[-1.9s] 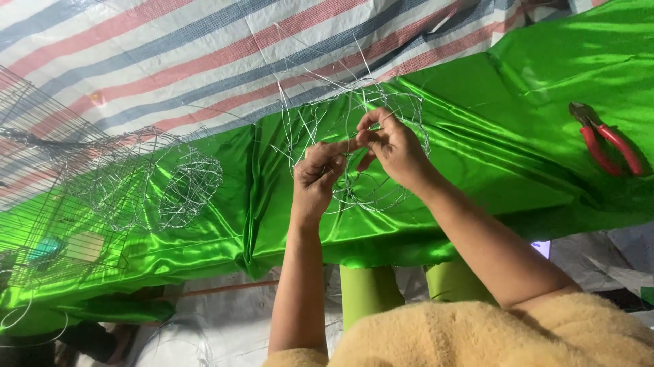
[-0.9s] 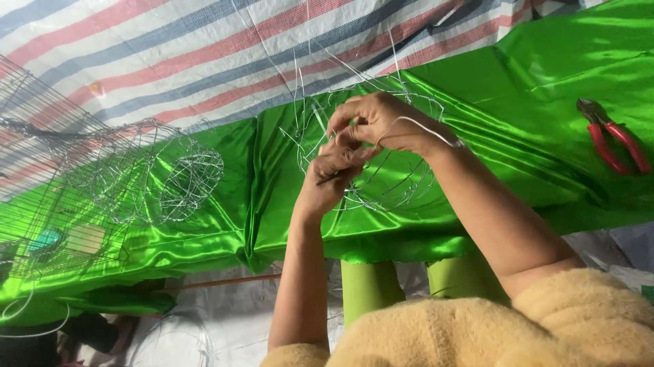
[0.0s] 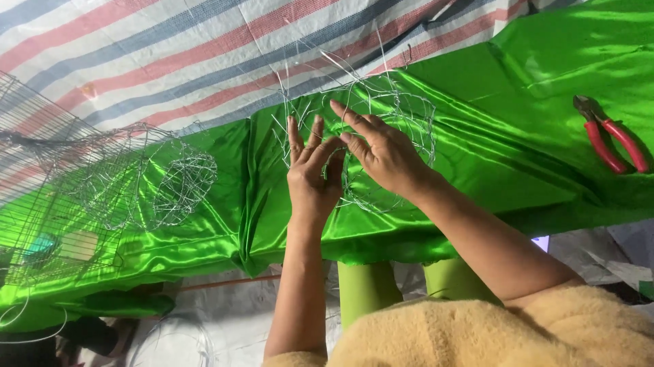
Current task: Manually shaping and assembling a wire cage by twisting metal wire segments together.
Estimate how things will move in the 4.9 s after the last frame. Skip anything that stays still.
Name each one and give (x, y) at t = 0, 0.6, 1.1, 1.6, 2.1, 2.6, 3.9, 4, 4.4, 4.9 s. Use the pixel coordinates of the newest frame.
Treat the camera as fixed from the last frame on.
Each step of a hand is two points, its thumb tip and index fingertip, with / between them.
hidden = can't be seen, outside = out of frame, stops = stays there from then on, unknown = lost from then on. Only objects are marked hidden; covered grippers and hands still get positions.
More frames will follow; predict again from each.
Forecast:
left hand: (339, 151)/(343, 140) (340, 137)/(338, 129) (329, 139)/(331, 126) (338, 136)/(339, 121) (344, 137)/(347, 127) (348, 146)/(355, 139) (345, 147)/(332, 146) (342, 148)/(330, 144) (341, 153)/(339, 144) (351, 160)/(361, 150)
right hand: (348, 136)/(333, 103) (366, 124)/(357, 106) (365, 138)/(338, 122) (357, 135)/(353, 131) (354, 140)/(350, 106) (354, 147)/(342, 117) (347, 135)/(349, 149) (343, 131)/(344, 152) (350, 130)/(347, 133) (356, 124)/(351, 130)

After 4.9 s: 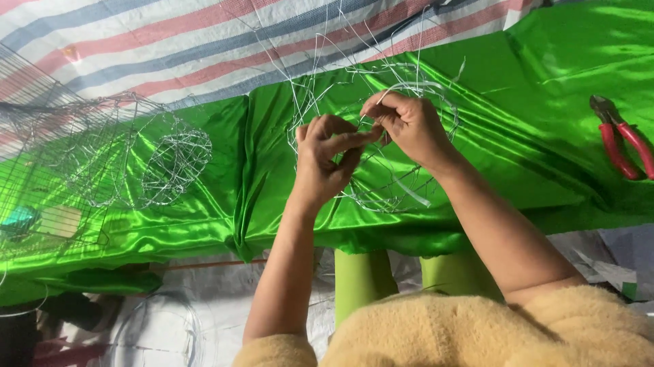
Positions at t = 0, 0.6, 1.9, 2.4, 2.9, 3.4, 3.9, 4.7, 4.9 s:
unfinished silver wire cage frame: (374, 137) (372, 136) (376, 135) (383, 135) (384, 138) (374, 130) (373, 127) (382, 120) (386, 119)
left hand: (362, 147)/(375, 137) (365, 146)/(354, 139) (372, 150)/(357, 112) (340, 129)/(321, 109) (350, 136)/(322, 86) (373, 166)/(368, 149) (375, 143)/(346, 157) (372, 128)/(371, 118) (386, 132)/(401, 112)
right hand: (369, 107)/(364, 114) (362, 119)/(362, 125) (365, 138)/(349, 104) (378, 109)/(366, 104) (380, 109)/(378, 126) (395, 88)/(394, 106) (405, 89)/(403, 110) (404, 85)/(398, 105) (397, 95)/(391, 110)

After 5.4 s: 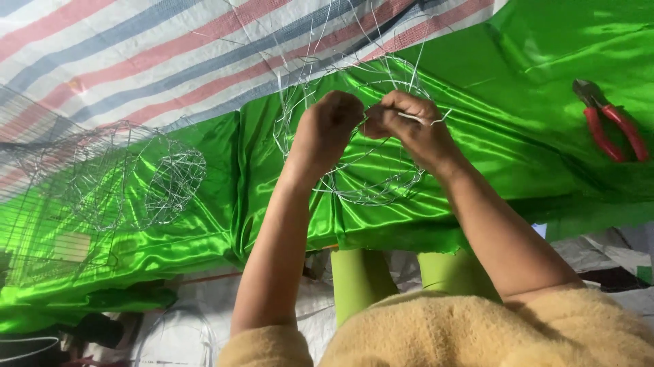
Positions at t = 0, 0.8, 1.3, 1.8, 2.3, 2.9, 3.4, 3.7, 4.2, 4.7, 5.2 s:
unfinished silver wire cage frame: (358, 131) (355, 129) (358, 131) (354, 130) (354, 129) (347, 129) (342, 127) (348, 133) (355, 135) stops
left hand: (363, 111)/(361, 102) (336, 102)/(339, 105) (388, 142)/(394, 139) (381, 127)/(360, 95) (378, 129)/(367, 122) (360, 133)/(371, 131) (347, 140)/(355, 136) (335, 131)/(340, 130) (331, 111)/(332, 91) (304, 105)/(310, 110) (299, 118)/(303, 113)
right hand: (379, 109)/(374, 112) (369, 118)/(370, 127) (367, 104)/(366, 106) (370, 123)/(366, 97) (375, 136)/(359, 94) (374, 117)/(373, 97) (329, 112)/(334, 120) (430, 71)/(427, 90) (354, 131)/(345, 128) (357, 134)/(349, 133) (373, 126)/(360, 124)

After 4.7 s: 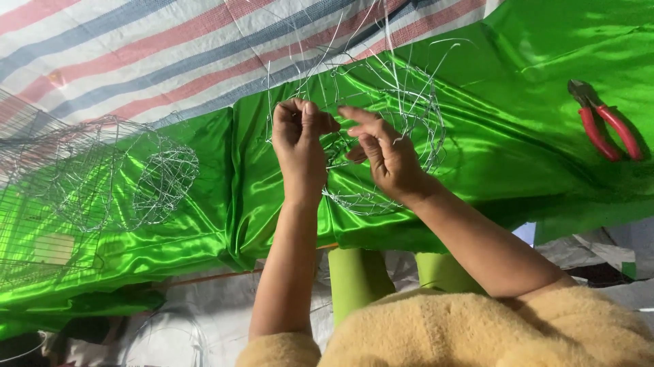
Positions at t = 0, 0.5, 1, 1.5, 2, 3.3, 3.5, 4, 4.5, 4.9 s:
unfinished silver wire cage frame: (358, 137) (359, 137) (360, 134) (360, 134) (362, 133) (354, 127) (347, 126) (340, 130) stops
left hand: (307, 102)/(313, 108) (301, 116)/(305, 111) (331, 108)/(330, 103) (284, 105)/(287, 92) (229, 109)/(266, 125) (369, 148)/(366, 130) (352, 142)/(342, 126) (350, 147)/(347, 145) (356, 151)/(356, 152) (332, 144)/(331, 131)
right hand: (362, 133)/(353, 132) (378, 124)/(364, 123) (369, 129)/(366, 134) (373, 114)/(363, 129) (374, 114)/(366, 129) (390, 115)/(387, 102) (381, 129)/(374, 109) (380, 131)/(361, 113) (357, 153)/(341, 126) (355, 150)/(346, 124)

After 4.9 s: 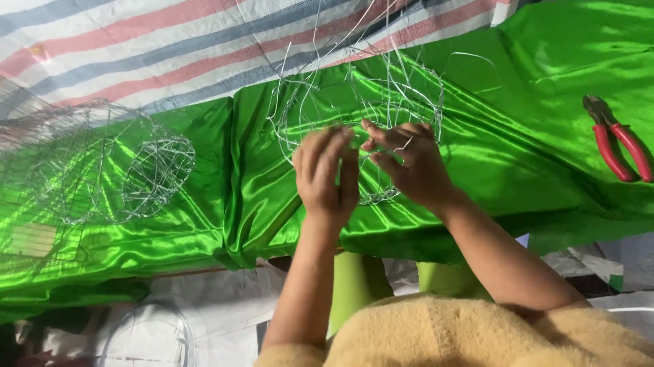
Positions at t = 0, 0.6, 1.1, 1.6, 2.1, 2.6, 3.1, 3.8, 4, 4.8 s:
left hand: (350, 149)/(351, 134) (373, 130)/(373, 126) (346, 122)/(355, 134) (361, 133)/(368, 138) (389, 154)/(389, 139) (397, 155)/(380, 146) (393, 148)/(382, 150) (390, 151)/(386, 144) (382, 150)/(387, 148) (367, 131)/(373, 117)
right hand: (369, 154)/(362, 127) (379, 138)/(378, 154) (386, 145)/(374, 145) (396, 123)/(376, 128) (389, 118)/(372, 102) (404, 133)/(376, 116) (394, 134)/(391, 133) (358, 128)/(340, 110) (364, 127)/(344, 107) (384, 119)/(370, 94)

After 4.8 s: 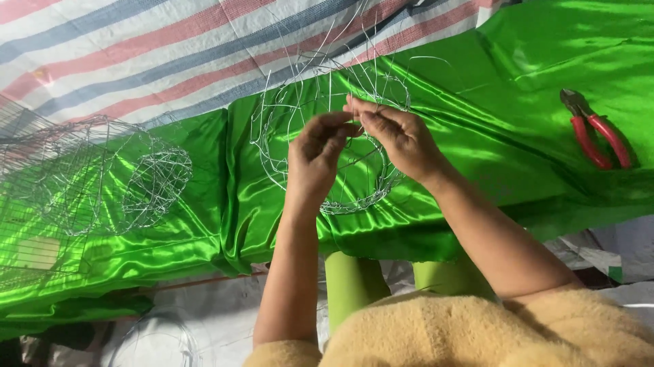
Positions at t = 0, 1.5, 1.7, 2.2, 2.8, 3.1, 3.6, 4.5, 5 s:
unfinished silver wire cage frame: (335, 139) (327, 135) (328, 140) (326, 142) (323, 144) stops
left hand: (347, 132)/(353, 118) (345, 138)/(351, 120) (334, 133)/(343, 121) (346, 124)/(340, 114) (344, 129)/(340, 124) (323, 116)/(320, 108) (330, 139)/(316, 109) (323, 133)/(326, 106) (334, 142)/(325, 104)
right hand: (362, 120)/(349, 97) (365, 135)/(358, 130) (364, 147)/(351, 139) (359, 146)/(349, 149) (373, 153)/(369, 138) (366, 124)/(381, 110) (337, 151)/(331, 135) (345, 135)/(344, 148) (356, 131)/(354, 148)

